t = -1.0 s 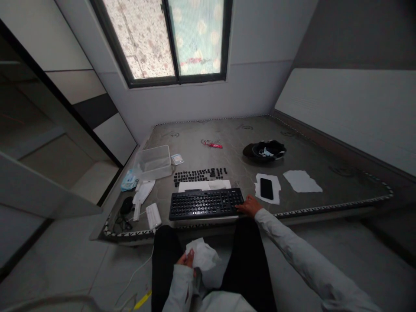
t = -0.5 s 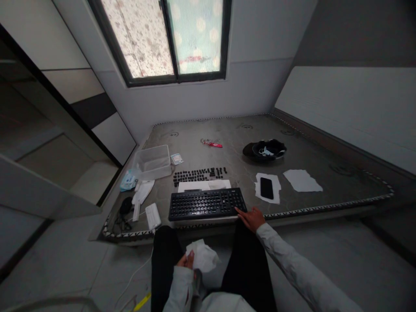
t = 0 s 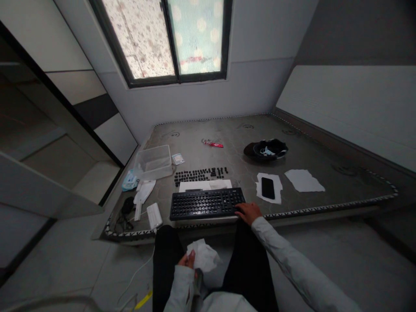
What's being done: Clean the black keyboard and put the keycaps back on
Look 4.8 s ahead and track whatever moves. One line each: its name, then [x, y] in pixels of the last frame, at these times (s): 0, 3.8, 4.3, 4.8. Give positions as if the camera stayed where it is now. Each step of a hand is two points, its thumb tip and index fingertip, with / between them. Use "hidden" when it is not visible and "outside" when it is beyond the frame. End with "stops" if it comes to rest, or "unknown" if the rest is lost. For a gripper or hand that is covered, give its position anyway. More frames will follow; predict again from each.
slim black prying tool: [194, 190] [192, 190] [224, 172] [256, 194]
crumpled white wipe: [203, 256] [191, 262] [198, 260] [213, 259]
left hand: [198, 248]/[197, 252] [181, 253]/[185, 254] [190, 250]/[192, 251] [207, 248]/[206, 247]
right hand: [237, 211]/[237, 208] [194, 193]/[197, 191] [225, 175]/[225, 176] [255, 193]/[254, 197]

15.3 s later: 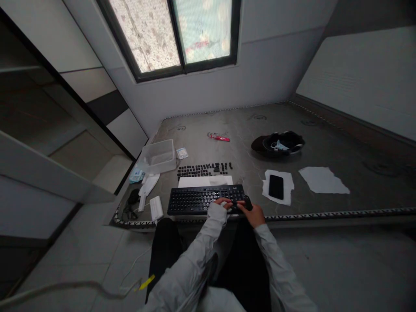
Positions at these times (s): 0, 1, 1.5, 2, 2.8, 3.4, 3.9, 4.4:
slim black prying tool: [246, 204] [252, 207] [243, 206] [242, 207] [243, 206] [244, 207] [243, 205] [256, 205]
right hand: [238, 205]/[238, 203] [240, 206]/[240, 205] [238, 205]/[239, 208] [239, 205]/[242, 208] [239, 205]/[242, 206] [240, 205]/[243, 207] [237, 207]/[240, 207] [250, 200]/[250, 208]

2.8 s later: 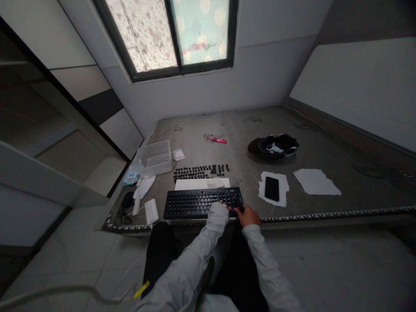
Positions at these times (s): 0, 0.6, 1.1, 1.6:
slim black prying tool: [240, 209] [241, 210] [240, 208] [253, 208]
right hand: [236, 208]/[240, 209] [238, 208]/[240, 210] [235, 210]/[237, 210] [247, 203]/[247, 211]

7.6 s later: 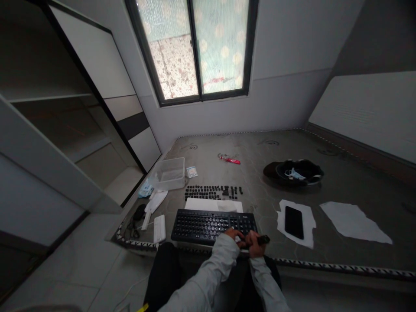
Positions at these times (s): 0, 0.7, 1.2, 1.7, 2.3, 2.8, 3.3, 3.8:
slim black prying tool: [257, 241] [256, 240] [269, 239] [264, 233] [259, 234] [254, 235] [267, 236] [260, 233]
right hand: [252, 230]/[252, 243] [252, 231]/[254, 242] [264, 230]/[263, 243] [257, 224]/[259, 238] unknown

